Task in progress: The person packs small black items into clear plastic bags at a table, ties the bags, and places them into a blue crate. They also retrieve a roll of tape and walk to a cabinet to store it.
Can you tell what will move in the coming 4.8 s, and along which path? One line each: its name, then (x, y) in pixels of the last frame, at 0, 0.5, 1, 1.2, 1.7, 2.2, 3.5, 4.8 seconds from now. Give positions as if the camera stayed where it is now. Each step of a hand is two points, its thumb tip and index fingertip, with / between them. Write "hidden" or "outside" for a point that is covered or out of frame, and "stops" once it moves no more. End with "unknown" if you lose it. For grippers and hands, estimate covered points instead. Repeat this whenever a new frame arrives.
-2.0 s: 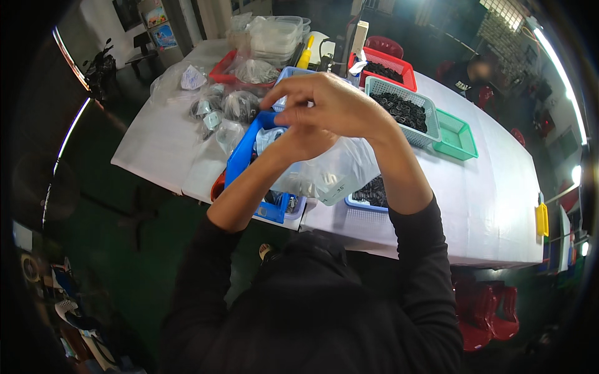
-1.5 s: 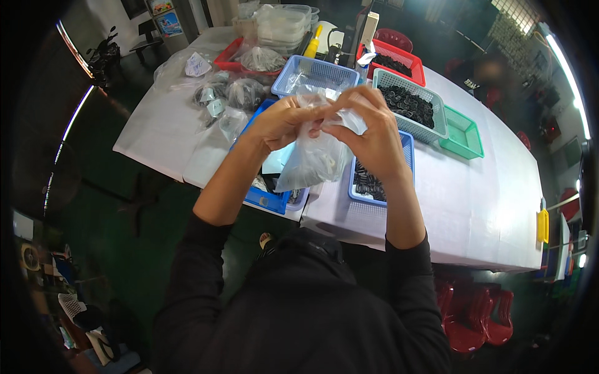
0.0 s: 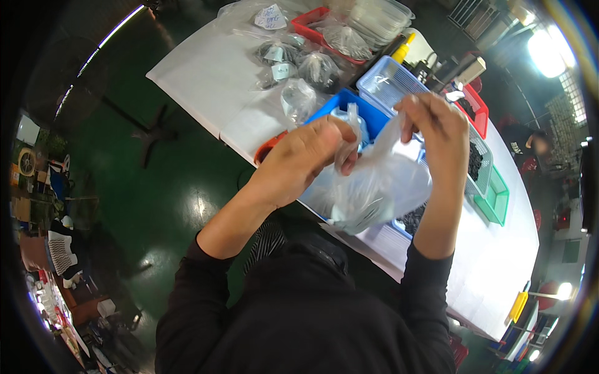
small clear plastic bag of parts: (370, 189) (246, 91) (239, 68) (244, 70) (240, 74) (258, 88) (269, 92) (269, 92)
left hand: (341, 140)/(351, 147) (249, 94)/(251, 103) (235, 94)/(229, 94) (235, 95)/(230, 88) (228, 88)/(227, 83) (246, 106)/(241, 100) (302, 80)/(302, 85) (295, 75)/(297, 68)
right hand: (405, 103)/(400, 112) (251, 99)/(257, 97) (239, 100)/(238, 89) (248, 98)/(247, 82) (237, 75)/(242, 83) (299, 89)/(302, 89) (303, 72)/(307, 74) (299, 77)/(302, 84)

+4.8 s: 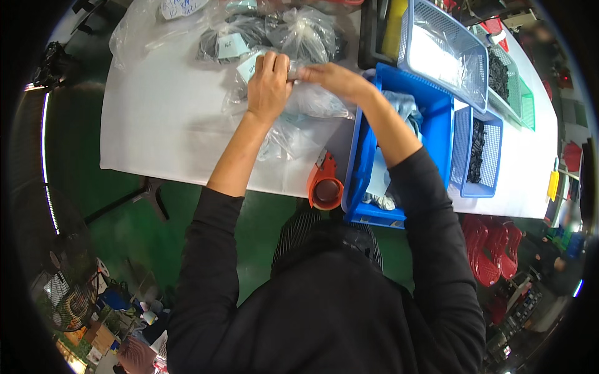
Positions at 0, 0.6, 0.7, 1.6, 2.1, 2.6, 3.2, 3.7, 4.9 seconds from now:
light blue paper pad: (379, 173) (379, 173) (379, 173) (416, 151) (423, 150) (418, 165) (428, 165) (451, 158) hidden
light blue cloth: (404, 110) (404, 110) (404, 110) (404, 110) (404, 110) (404, 110) (404, 110) (404, 110) (394, 132)
left hand: (289, 74)/(287, 65) (299, 116)/(294, 106) (298, 118)/(293, 108) (271, 116)/(274, 108) (294, 128)/(299, 121) (415, 148)/(417, 144) (427, 153)/(436, 147) (385, 125)/(382, 104) (414, 156)/(426, 137)
right hand: (297, 74)/(298, 74) (363, 86)/(371, 70) (383, 97)/(389, 81) (405, 155)/(410, 155) (417, 162)/(424, 155) (415, 164)/(425, 143) (429, 165)/(437, 154) (457, 154)/(456, 150) (390, 102)/(386, 97)

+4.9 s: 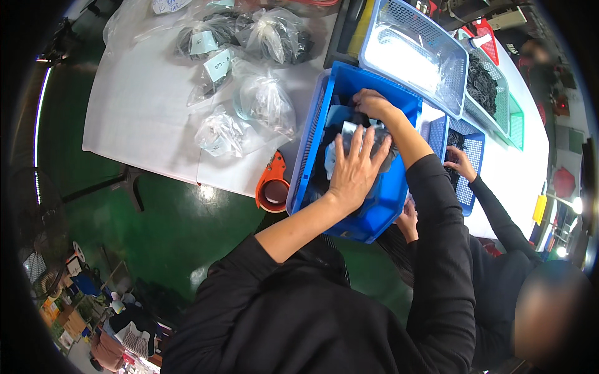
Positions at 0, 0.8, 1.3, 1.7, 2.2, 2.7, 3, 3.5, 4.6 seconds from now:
small clear plastic bag of parts: (221, 133) (210, 137) (201, 156) (276, 309) (393, 352) (447, 351) (473, 338) (504, 313) (544, 255)
larger clear plastic bag of parts: (265, 103) (260, 103) (282, 373) (340, 366) outside outside (452, 355) (489, 328) (537, 272)
light blue cloth: (348, 134) (368, 125) (368, 125) (368, 125) hidden hidden hidden hidden hidden
left hand: (370, 162)/(385, 142) (203, 145)/(200, 116) (187, 149)/(193, 135) (254, 299)/(260, 287) (391, 338)/(396, 333) (443, 344)/(445, 340) (470, 331)/(472, 328) (503, 309)/(504, 304) (545, 250)/(544, 250)
right hand: (358, 107)/(355, 102) (270, 79)/(262, 66) (368, 304)/(379, 307) (343, 370)/(351, 370) outside outside (453, 358)/(453, 359) (489, 332)/(491, 332) (536, 273)/(538, 273)

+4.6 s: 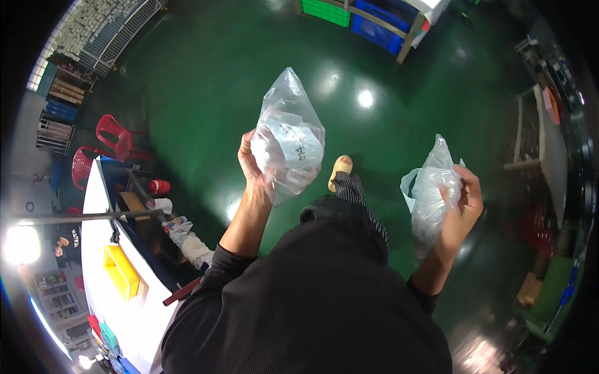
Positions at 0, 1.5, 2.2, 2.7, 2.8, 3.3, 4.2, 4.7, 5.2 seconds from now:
small clear plastic bag of parts: (288, 138) outside outside outside hidden hidden hidden hidden hidden
larger clear plastic bag of parts: (433, 196) outside outside outside outside outside outside outside hidden
left hand: (251, 140)/(260, 135) outside outside outside outside outside outside outside outside
right hand: (440, 192)/(452, 173) (366, 9)/(371, 11) outside outside outside outside outside outside (376, 3)/(379, 2)

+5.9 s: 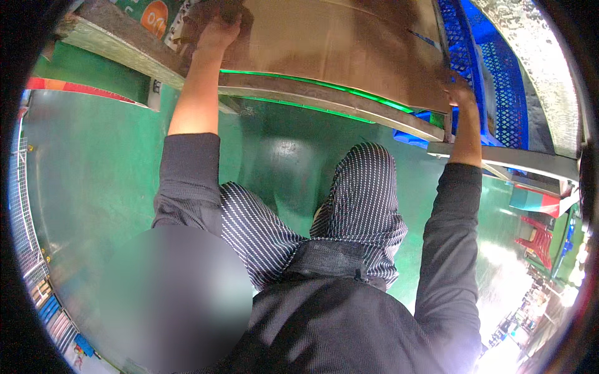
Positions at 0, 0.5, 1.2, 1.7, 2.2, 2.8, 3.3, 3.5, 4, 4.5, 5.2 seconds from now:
left hand: (239, 13)/(252, 0) (270, 34)/(244, 13) (277, 191)/(267, 177) (353, 293)/(352, 287) (396, 353)/(393, 348) (423, 324)/(424, 321) (413, 369)/(413, 366) outside (404, 372)/(405, 370) outside outside
right hand: (439, 89)/(443, 79) (430, 80)/(445, 77) (343, 127)/(330, 105) (274, 147)/(278, 145) (314, 346)/(311, 344) outside outside outside outside outside outside

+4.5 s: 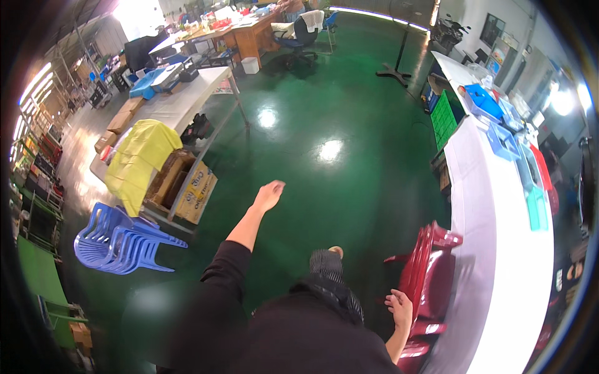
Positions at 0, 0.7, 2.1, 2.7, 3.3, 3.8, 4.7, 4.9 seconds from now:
orange tape dispenser with tape roll: hidden (463, 68) (465, 80) (403, 16) (366, 3) outside outside (412, 2)
left hand: (277, 190)/(279, 189) (324, 119)/(320, 120) (402, 54)/(402, 56) (381, 44)/(381, 45) (357, 12)/(358, 13) (360, 3)/(361, 3) (404, 4)/(406, 6) (415, 8)/(416, 10)
right hand: (388, 294)/(388, 288) (424, 111)/(424, 112) (459, 100)/(462, 103) (400, 35)/(399, 38) (374, 11)/(372, 12) (372, 6)/(371, 7) (403, 8)/(405, 8) (412, 11)/(413, 11)

